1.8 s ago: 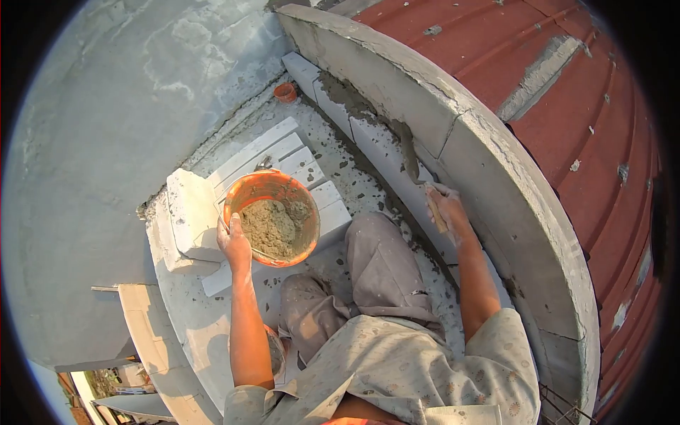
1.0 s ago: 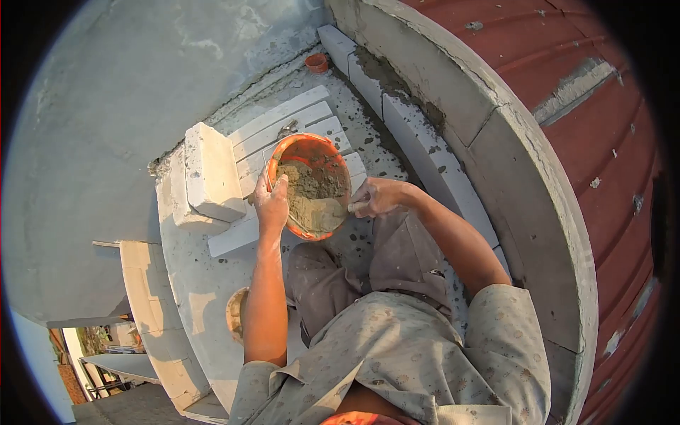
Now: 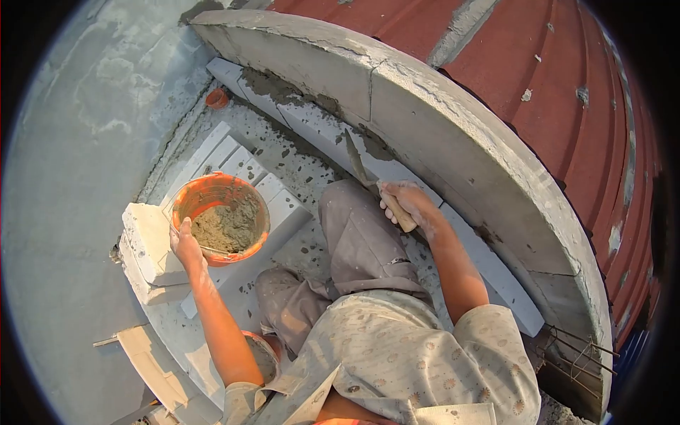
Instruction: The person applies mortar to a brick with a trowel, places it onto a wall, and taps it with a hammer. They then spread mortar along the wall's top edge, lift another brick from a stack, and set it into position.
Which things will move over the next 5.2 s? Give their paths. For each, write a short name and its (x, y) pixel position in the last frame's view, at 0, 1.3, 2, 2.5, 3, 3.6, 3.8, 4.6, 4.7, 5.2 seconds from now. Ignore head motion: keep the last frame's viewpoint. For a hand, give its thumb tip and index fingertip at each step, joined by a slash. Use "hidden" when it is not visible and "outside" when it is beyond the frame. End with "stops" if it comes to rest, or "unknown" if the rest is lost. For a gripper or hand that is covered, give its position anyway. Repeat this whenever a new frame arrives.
orange mortar bucket: (220, 219) (229, 220) (225, 220) (240, 226) (233, 219) (221, 220) (221, 220) (217, 228) (217, 228) (233, 232)
trowel with wooden handle: (371, 182) (264, 228) (388, 228) (264, 227) (268, 232) (418, 216) (442, 213) (389, 173) (373, 172) (261, 234)
left hand: (185, 220)/(177, 212) (198, 216)/(193, 208) (192, 222)/(186, 212) (209, 223)/(202, 209) (195, 213)/(191, 204) (182, 221)/(177, 214) (183, 222)/(176, 215) (181, 232)/(178, 224) (183, 234)/(178, 226) (211, 225)/(201, 213)
right hand: (391, 184)/(388, 193) (298, 240)/(291, 228) (417, 254)/(411, 243) (278, 238)/(279, 235) (297, 247)/(291, 236) (436, 229)/(434, 233) (453, 226)/(453, 232) (403, 182)/(400, 185) (384, 181)/(386, 183) (281, 223)/(283, 219)

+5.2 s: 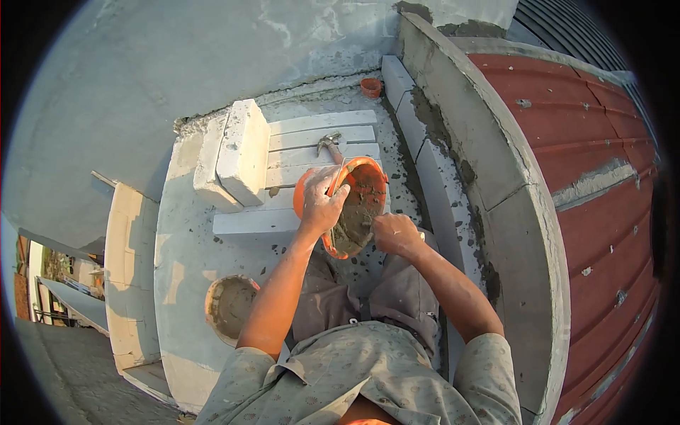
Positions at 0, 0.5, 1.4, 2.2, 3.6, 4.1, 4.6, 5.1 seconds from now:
orange mortar bucket: (345, 206) (337, 195) (298, 190) stops
trowel with wooden handle: (363, 226) (363, 221) (438, 142) (418, 102) (391, 107) (413, 142) (382, 136) (308, 163)
left hand: (345, 187)/(342, 170) (315, 171)/(315, 160) (246, 182)/(245, 192) (236, 143)/(225, 142) (238, 145)/(225, 142) (238, 146)/(225, 142) (240, 143)/(225, 141) (260, 187)/(261, 185)
right hand: (387, 232)/(389, 230) (380, 241)/(386, 239) (441, 163)/(442, 156) (419, 104)/(422, 111) (392, 114)/(394, 119) (417, 154)/(416, 157) (405, 148)/(402, 137) (325, 161)/(328, 160)

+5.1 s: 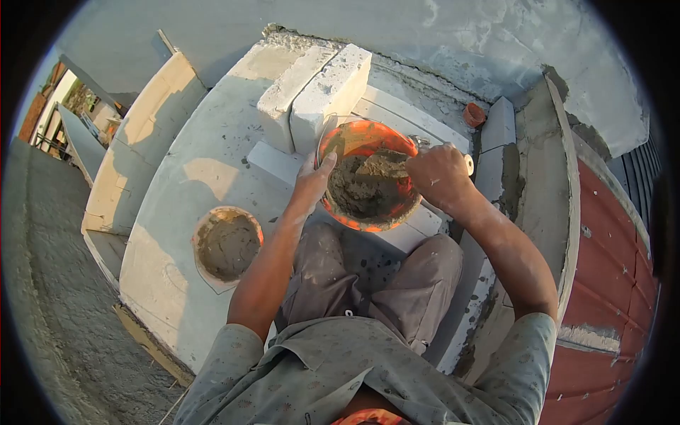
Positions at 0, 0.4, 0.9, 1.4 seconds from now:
orange mortar bucket: (370, 175) (412, 196) (391, 181) (360, 175)
trowel with wooden handle: (402, 166) (427, 227) (465, 231) (511, 244)
left hand: (335, 153)/(333, 148) (414, 175)/(399, 152) (366, 149)/(355, 139) (323, 153)/(321, 151)
right hand: (420, 178)/(423, 178) (447, 243)/(446, 240) (476, 265)/(468, 260) (510, 256)/(505, 254)

